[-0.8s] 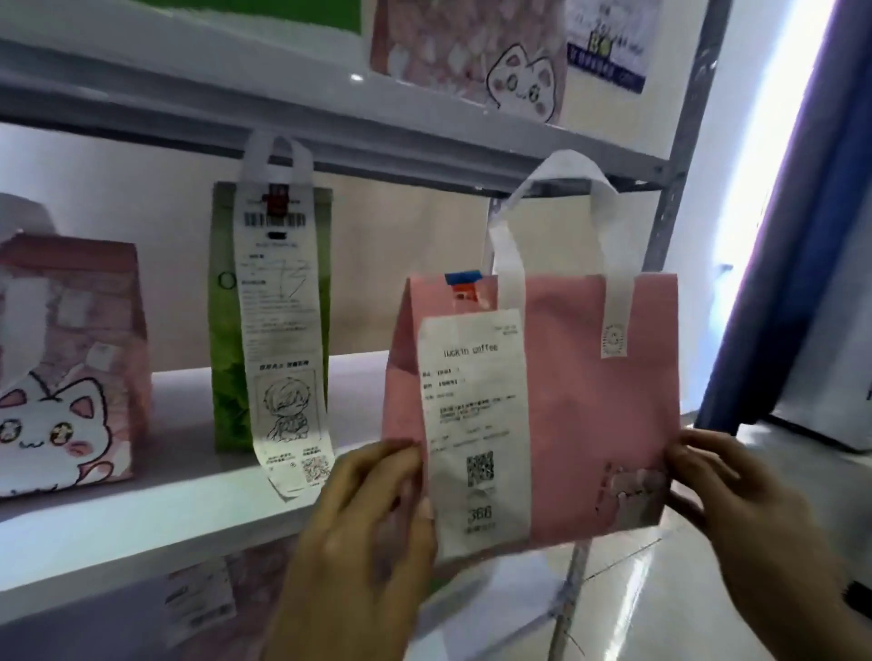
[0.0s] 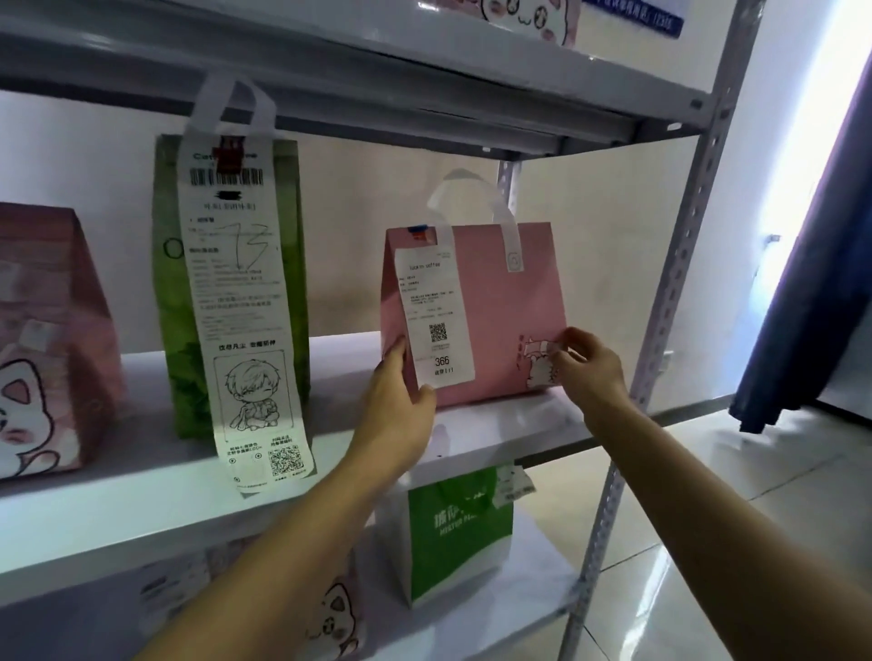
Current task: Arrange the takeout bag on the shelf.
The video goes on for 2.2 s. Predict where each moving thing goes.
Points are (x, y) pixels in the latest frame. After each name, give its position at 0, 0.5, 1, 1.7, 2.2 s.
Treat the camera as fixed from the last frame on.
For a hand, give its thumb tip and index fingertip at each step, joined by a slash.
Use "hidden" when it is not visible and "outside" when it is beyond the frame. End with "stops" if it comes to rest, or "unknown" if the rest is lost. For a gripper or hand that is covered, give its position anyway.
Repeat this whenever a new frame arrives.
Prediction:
pink Luckin Coffee takeout bag with receipt: (474, 313) (487, 294) stops
pink patterned cat bag with small label: (293, 611) (293, 611) (293, 611) (180, 629) outside
green and white Mister Pizza bag: (452, 532) (452, 532) (452, 532) (413, 520) (390, 535)
left hand: (428, 381)/(407, 330) (390, 551)/(402, 510) outside/(118, 653) (93, 618)/(100, 604) (14, 658)/(19, 637)
right hand: (554, 349)/(564, 330) (561, 446)/(556, 437) (514, 525)/(521, 509) (474, 538)/(467, 527) (463, 554)/(453, 541)

